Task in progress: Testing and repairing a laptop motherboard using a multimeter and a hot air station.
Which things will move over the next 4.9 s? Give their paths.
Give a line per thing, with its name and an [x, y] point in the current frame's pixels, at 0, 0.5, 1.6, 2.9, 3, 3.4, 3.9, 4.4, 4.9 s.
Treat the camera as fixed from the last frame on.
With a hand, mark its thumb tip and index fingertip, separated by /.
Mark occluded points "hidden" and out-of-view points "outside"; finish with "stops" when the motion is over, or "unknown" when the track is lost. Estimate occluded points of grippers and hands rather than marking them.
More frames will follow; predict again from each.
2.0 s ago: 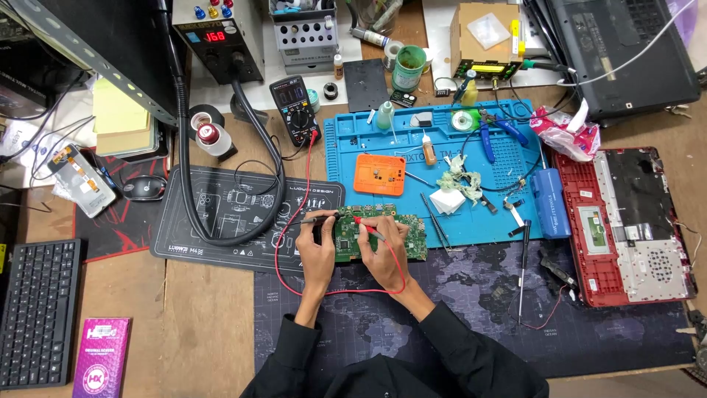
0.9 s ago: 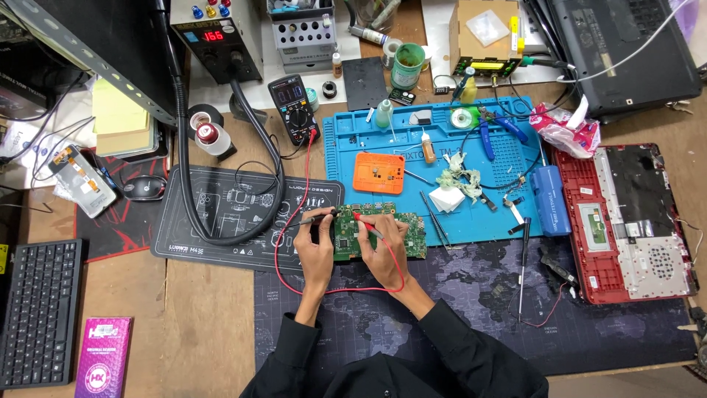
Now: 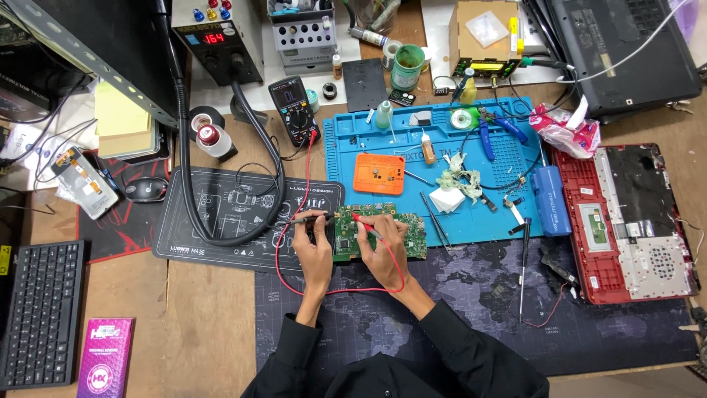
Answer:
red multimeter probe with lead: [367, 226] [367, 226] [369, 227] [368, 227] [368, 227] [368, 227] [368, 227] [365, 223] [339, 124]
black multimeter probe with lead: [312, 219] [312, 219] [318, 220] [317, 219] [317, 219] [317, 219] [317, 221] [304, 215] [284, 157]
left hand: [317, 216]/[324, 216] [319, 215]/[326, 216] [330, 216]/[335, 216] [331, 215]/[336, 215] [331, 215]/[335, 216] [331, 215]/[335, 216] [331, 216]/[335, 217] [311, 212]/[318, 207] [284, 147]/[296, 137]
right hand: [359, 225]/[359, 224] [359, 225]/[359, 225] [362, 226]/[361, 227] [361, 226]/[361, 227] [361, 226]/[362, 226] [361, 226]/[361, 227] [361, 226]/[360, 227] [361, 219]/[361, 228] [322, 121]/[324, 136]

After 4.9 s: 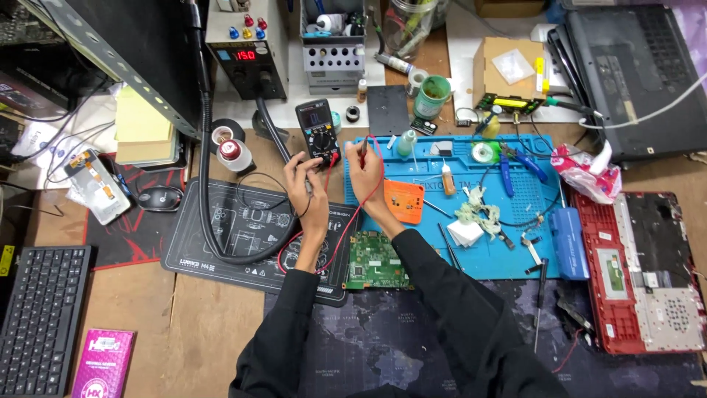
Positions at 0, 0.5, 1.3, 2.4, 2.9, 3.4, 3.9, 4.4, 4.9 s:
red multimeter probe with lead: [365, 149] [352, 142] [354, 143] [372, 155] [398, 251] [389, 258] stops
black multimeter probe with lead: [307, 179] [311, 174] [314, 180] [304, 185] [328, 249] [335, 248] stops
left hand: [308, 168]/[321, 160] [310, 169]/[310, 143] [313, 172]/[312, 146] [308, 180]/[306, 163] [339, 245]/[342, 239] [350, 244]/[352, 245] stops
right hand: [348, 145]/[348, 160] [324, 131]/[327, 137] [329, 132]/[330, 144] [369, 139]/[349, 151] [391, 252]/[384, 242] [382, 256]/[381, 253] stops

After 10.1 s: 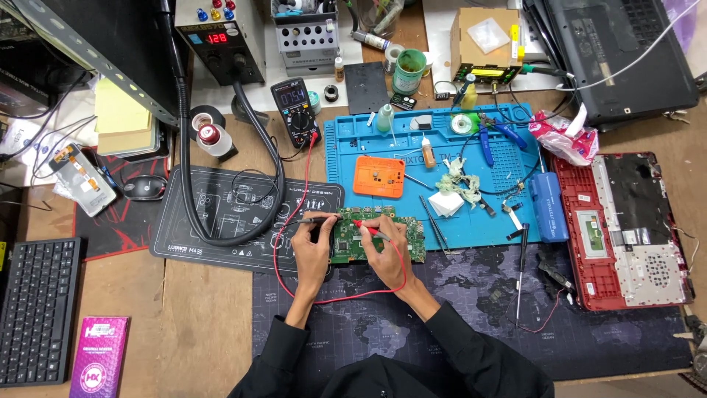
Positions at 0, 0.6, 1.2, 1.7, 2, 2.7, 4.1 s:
red multimeter probe with lead: [370, 229] [361, 238] [292, 215] [283, 147] [313, 102] [322, 134] [329, 138]
black multimeter probe with lead: [317, 220] [308, 232] [279, 212] [280, 148] [308, 101] [319, 135] [323, 135]
small amber flux bottle with white nozzle: [428, 154] [428, 154] [428, 154] [428, 154] [428, 154] [428, 154] [378, 215]
left hand: [332, 215]/[336, 219] [315, 229]/[328, 228] [214, 254]/[230, 243] [241, 209]/[250, 200] [210, 130]/[235, 133] [261, 132]/[257, 114] [323, 212]/[334, 202]
right hand: [361, 227]/[363, 229] [351, 234]/[351, 240] [288, 219]/[291, 214] [277, 151]/[252, 139] [319, 112]/[314, 85] [325, 139]/[319, 120] [373, 224]/[379, 212]

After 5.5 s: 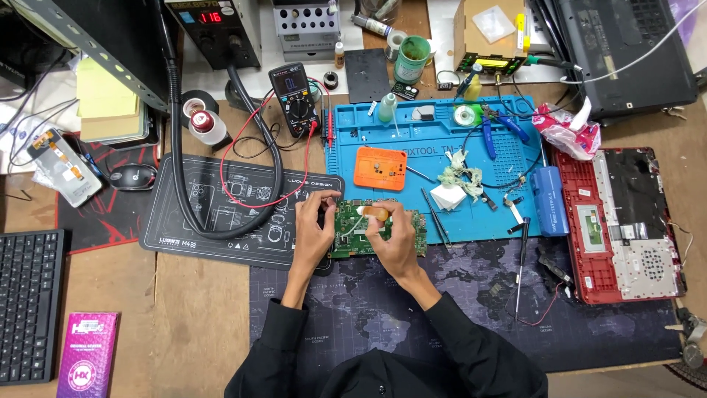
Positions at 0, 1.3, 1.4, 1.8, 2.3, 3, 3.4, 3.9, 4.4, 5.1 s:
left hand: [333, 207]/[341, 196] [334, 207]/[342, 197] [333, 207]/[342, 197] [322, 205]/[339, 197] [317, 211]/[337, 195] stops

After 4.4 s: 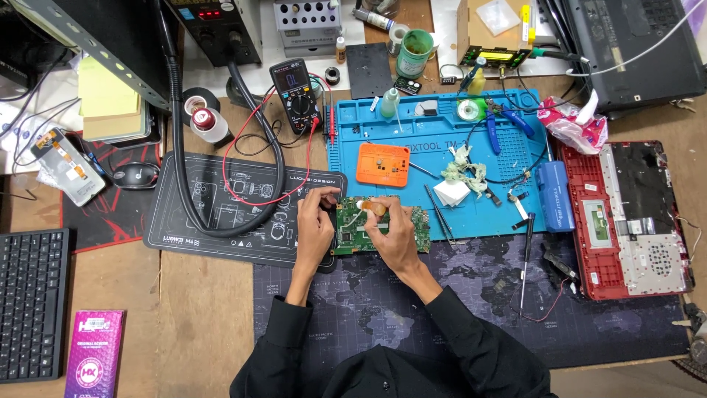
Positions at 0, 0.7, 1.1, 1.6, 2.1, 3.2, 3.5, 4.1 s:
small amber flux bottle with white nozzle: [372, 207] [379, 208] [439, 181] [449, 157] [451, 140] [439, 138] [435, 144] [441, 149]
left hand: [321, 212]/[340, 192] [321, 207]/[339, 193] [347, 200]/[361, 195] [386, 197]/[399, 193] [372, 191]/[381, 188] [304, 169]/[306, 160] [363, 171]/[368, 165] [265, 150]/[264, 140]
right hand: [371, 214]/[372, 204] [378, 217]/[380, 206] [437, 189]/[438, 174] [440, 162]/[446, 153] [450, 173]/[458, 155] [431, 145]/[446, 131] [436, 152]/[439, 141] [435, 158]/[454, 131]

